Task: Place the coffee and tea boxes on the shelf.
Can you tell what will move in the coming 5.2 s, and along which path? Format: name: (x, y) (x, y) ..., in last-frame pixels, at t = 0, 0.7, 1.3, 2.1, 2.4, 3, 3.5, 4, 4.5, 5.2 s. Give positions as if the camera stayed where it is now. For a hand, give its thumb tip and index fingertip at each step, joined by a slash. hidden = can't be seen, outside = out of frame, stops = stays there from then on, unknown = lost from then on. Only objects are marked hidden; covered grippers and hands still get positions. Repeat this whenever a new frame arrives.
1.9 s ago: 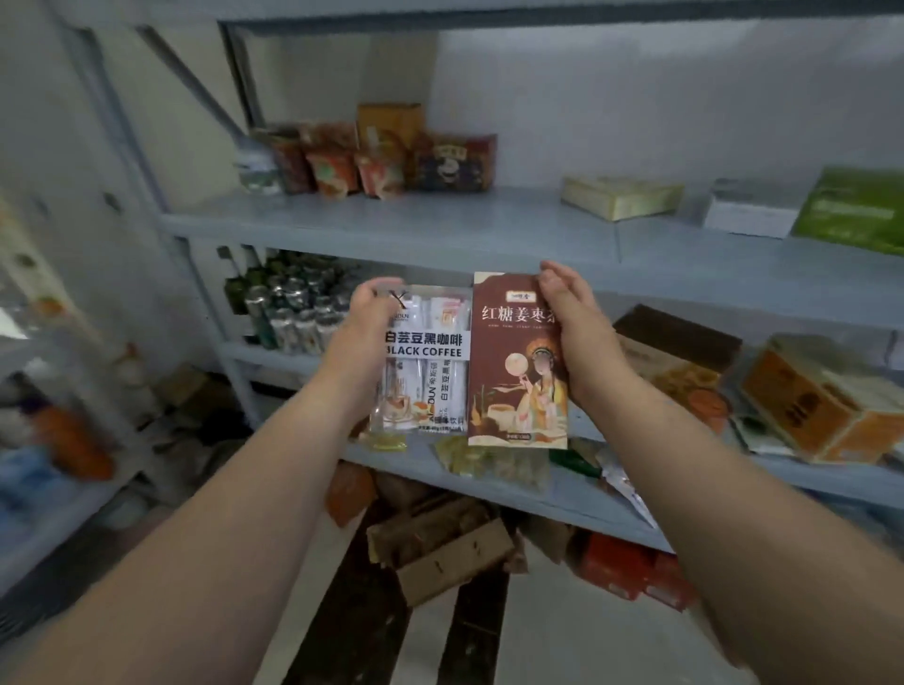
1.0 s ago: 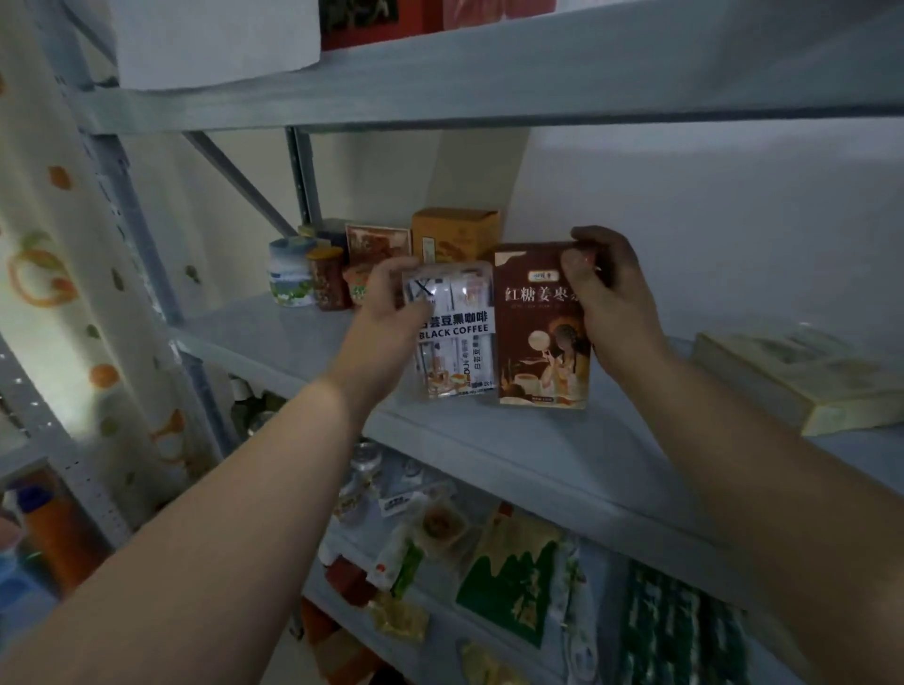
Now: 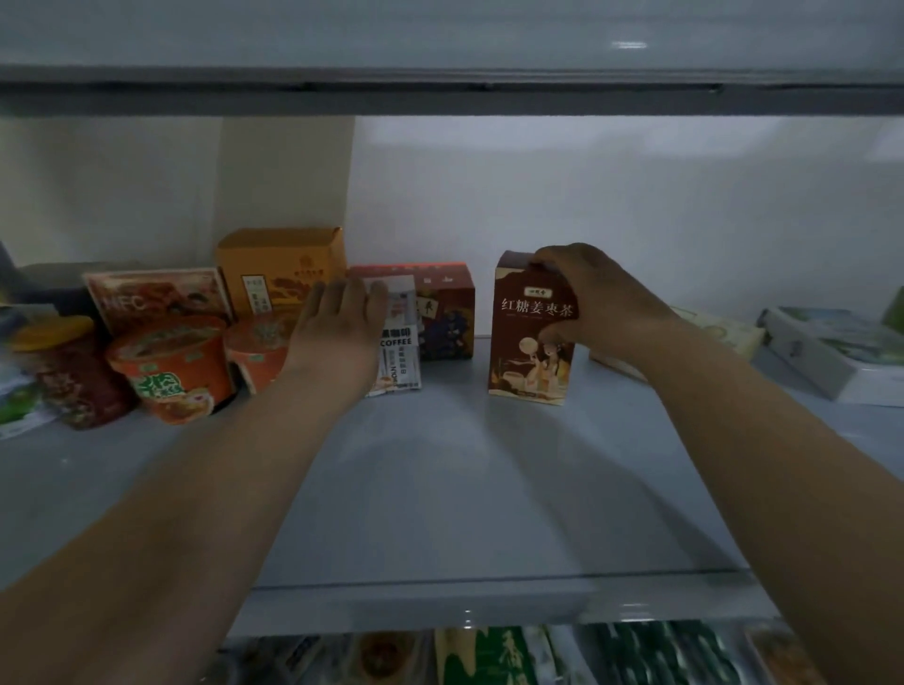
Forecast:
clear black coffee sachet box: (391, 336) (391, 329) (362, 332) (362, 332) (362, 332) (362, 332) (362, 332) (362, 332) (362, 332) hidden
brown ginger tea box: (533, 329) (505, 292) (506, 292) (506, 292) (506, 292) (506, 292) (506, 292) (506, 292) (506, 292) hidden
yellow pear syrup box: (713, 339) (713, 339) (713, 339) (640, 379) (633, 376) (639, 305) (605, 286) (618, 284) (666, 302) hidden
left hand: (346, 359)/(358, 301) (391, 349)/(389, 280) (481, 369)/(506, 303) (550, 419)/(539, 373) (566, 387)/(545, 370) (597, 426)/(557, 391) (615, 425)/(558, 390) (599, 426)/(556, 396) (707, 454)/(673, 373) unknown
right hand: (541, 338)/(533, 259) (513, 312)/(507, 243) (587, 337)/(603, 275) (687, 388)/(700, 329) (682, 384)/(659, 321) (663, 327)/(673, 238) (628, 293)/(637, 228) (635, 291)/(680, 232) (751, 458)/(770, 363) unknown

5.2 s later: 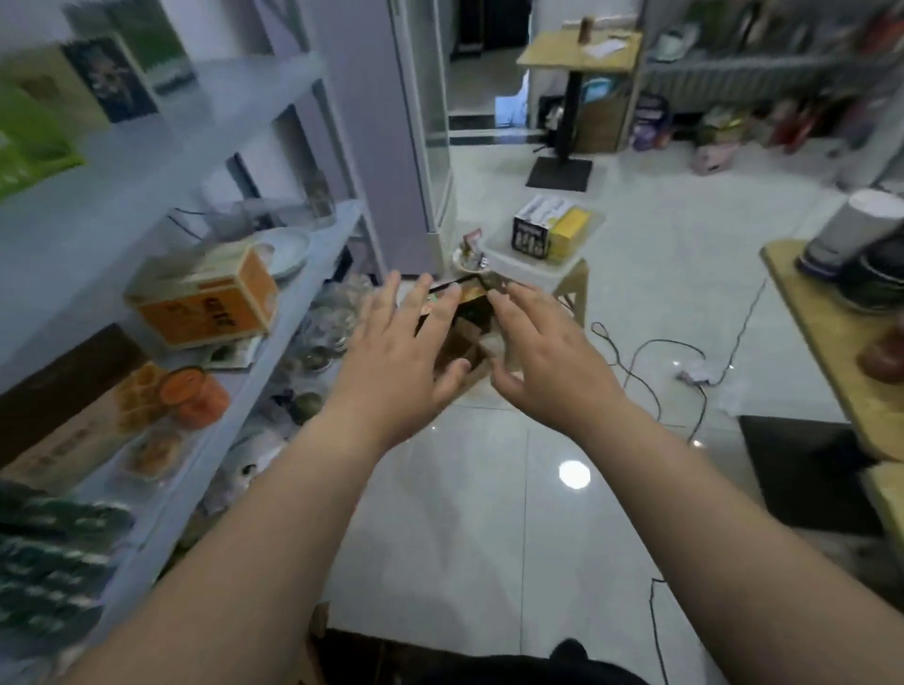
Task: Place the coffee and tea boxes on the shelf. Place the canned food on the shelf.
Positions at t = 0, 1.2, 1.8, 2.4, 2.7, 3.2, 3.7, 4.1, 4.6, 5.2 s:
red-labeled goji berry jar: hidden outside outside outside outside (903, 212) (685, 263) (460, 389) outside hidden
red-labeled goji berry jar: hidden outside outside outside outside outside (772, 226) (538, 314) outside outside
left hand: (463, 361)/(447, 294) outside outside outside outside outside (662, 221)/(648, 253) (391, 368)/(430, 369) outside unknown
right hand: (499, 361)/(501, 298) outside outside outside outside outside (747, 216)/(713, 227) (506, 285)/(468, 315) outside unknown

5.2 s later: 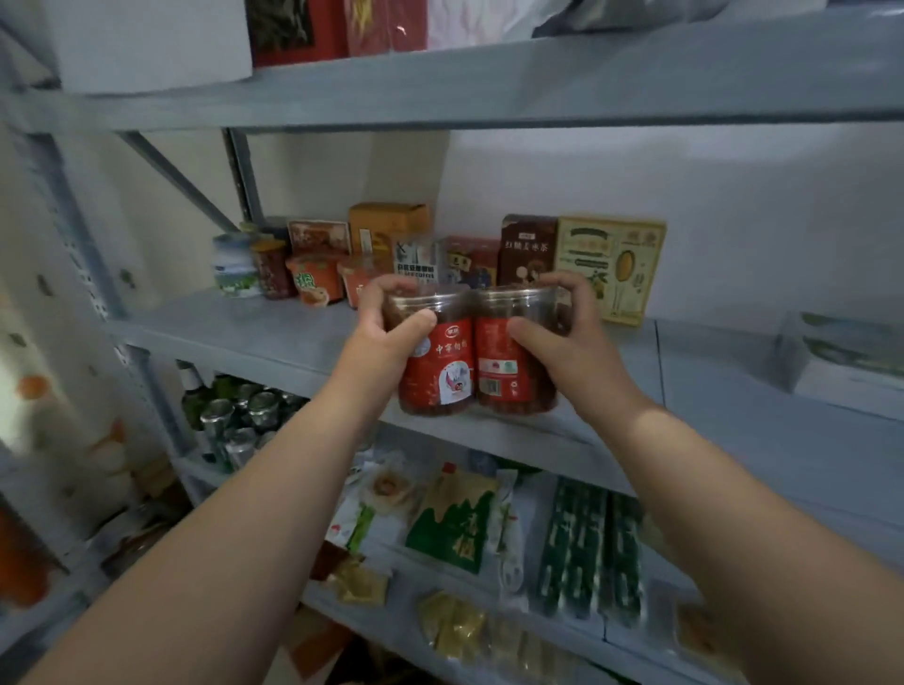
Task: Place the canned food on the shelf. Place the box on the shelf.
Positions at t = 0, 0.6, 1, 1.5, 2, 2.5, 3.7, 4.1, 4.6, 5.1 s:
clear black coffee sachet box: (417, 264) (417, 264) (417, 264) (421, 296) (406, 258) (406, 258) hidden hidden hidden hidden
red-labeled goji berry jar: (435, 350) (452, 293) (449, 280) (450, 279) (453, 274) (447, 267) hidden hidden hidden hidden
red-labeled goji berry jar: (514, 349) (489, 291) (477, 279) (481, 275) (487, 274) (476, 269) hidden hidden hidden hidden
left hand: (430, 318)/(418, 290) (458, 294)/(451, 268) (449, 285)/(451, 259) (456, 287)/(452, 238) (452, 296)/(461, 260) (458, 302)/(464, 244) unknown
right hand: (507, 322)/(537, 279) (492, 300)/(513, 262) (496, 303)/(516, 265) (503, 304)/(519, 260) (507, 301)/(523, 260) (488, 305)/(526, 256) unknown

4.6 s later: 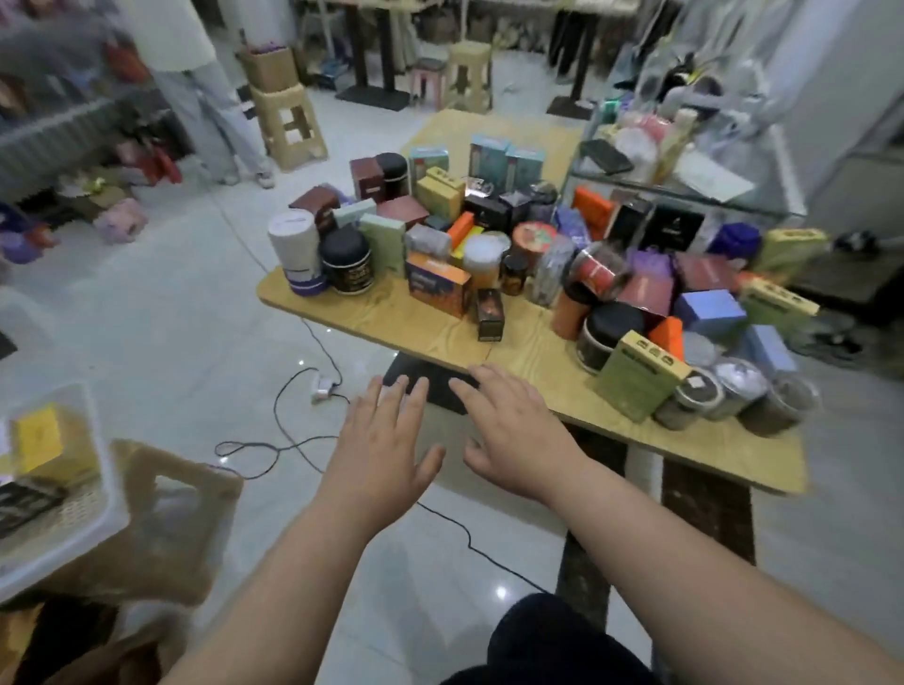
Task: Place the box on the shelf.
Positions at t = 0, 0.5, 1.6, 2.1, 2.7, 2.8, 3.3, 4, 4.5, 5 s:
blue and orange juice box: (438, 282) (438, 282) (443, 284) (428, 306) (332, 341) (293, 383) outside hidden hidden hidden
small black box: (489, 314) (489, 314) (498, 312) (498, 315) (404, 302) (368, 321) outside hidden hidden hidden
left hand: (441, 442)/(417, 375) (501, 368)/(489, 318) (415, 281)/(432, 264) (410, 276)/(413, 279) (264, 326)/(289, 331) (213, 376)/(242, 377) unknown
right hand: (467, 440)/(456, 376) (530, 370)/(529, 333) (495, 319)/(508, 312) (511, 305)/(500, 293) (410, 275)/(390, 280) (372, 295)/(349, 300) outside unknown

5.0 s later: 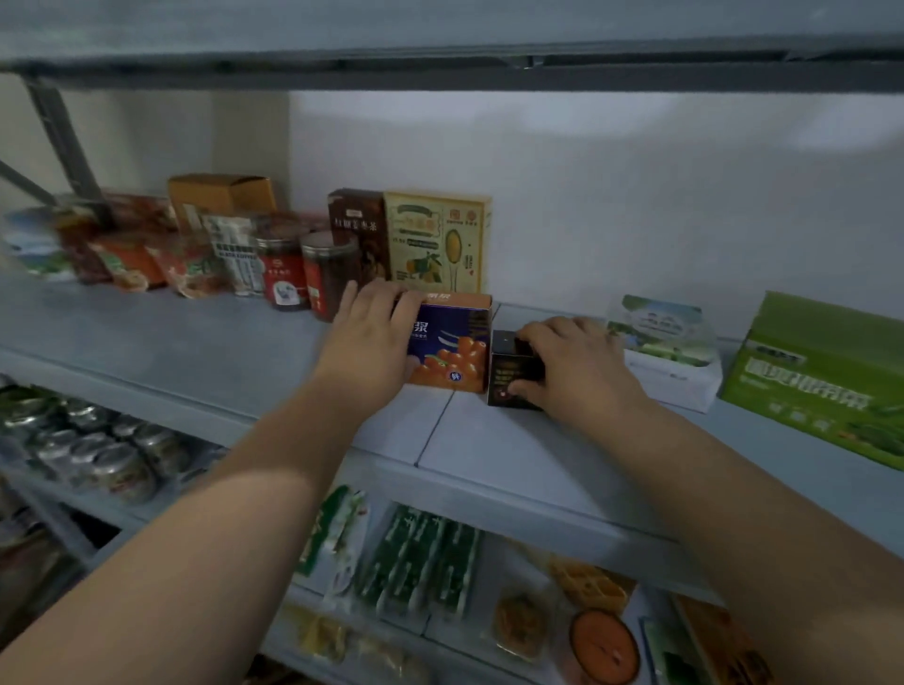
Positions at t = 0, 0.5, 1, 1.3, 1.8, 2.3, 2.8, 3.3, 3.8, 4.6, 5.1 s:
blue and orange juice box: (435, 340) (413, 303) (404, 296) (396, 287) (396, 287) (396, 287) (396, 287) (396, 287) (390, 286) (409, 278) (409, 279)
small black box: (517, 370) (492, 345) (478, 345) (486, 344) (497, 345) (499, 346) (499, 345) (505, 335) (478, 320) (480, 301) (474, 301)
white and green pear sauce box: (664, 350) (664, 350) (664, 350) (652, 350) (606, 344) (602, 268) (545, 263) (535, 259) (529, 252) stops
left hand: (406, 370)/(409, 300) (398, 324)/(395, 275) (381, 317)/(388, 261) (403, 303)/(406, 275) (495, 320)/(504, 305) (489, 335)/(499, 318) (487, 346)/(500, 316) (483, 346)/(514, 297) (430, 300)/(426, 250) (414, 301)/(427, 248) (419, 318)/(425, 269)
right hand: (509, 385)/(520, 337) (483, 366)/(500, 320) (461, 351)/(482, 305) (604, 328)/(679, 322) (575, 342)/(638, 305) (597, 294)/(641, 268) (546, 308)/(568, 275) (539, 305)/(558, 273) (500, 294)/(511, 268) (500, 320)/(486, 276) (486, 325)/(479, 284)

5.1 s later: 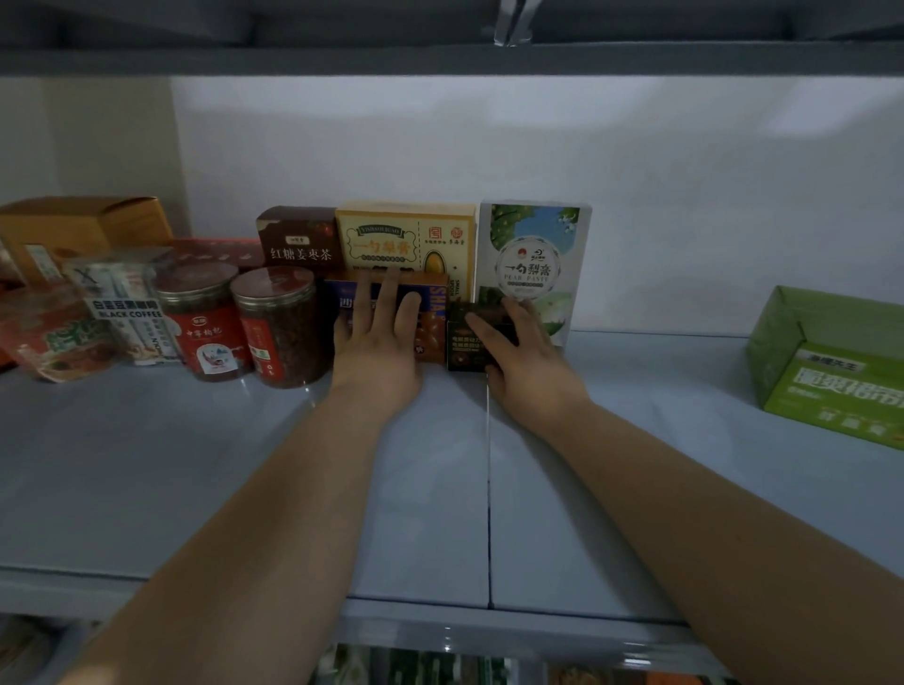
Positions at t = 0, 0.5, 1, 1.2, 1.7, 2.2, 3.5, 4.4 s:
bright green box: (833, 364) (833, 364) (833, 364) (833, 364) (761, 343) (663, 321) (712, 331) hidden
left hand: (406, 364)/(405, 303) (411, 374)/(423, 307) (512, 370)/(532, 292) (630, 385)/(653, 304) (664, 394)/(643, 320) (630, 389)/(599, 317) (740, 401)/(719, 310) unknown
right hand: (493, 363)/(477, 315) (559, 334)/(592, 300) (620, 367)/(629, 296) (748, 383)/(780, 308) (771, 369)/(772, 310) (650, 348)/(649, 291) (745, 409)/(767, 318) unknown

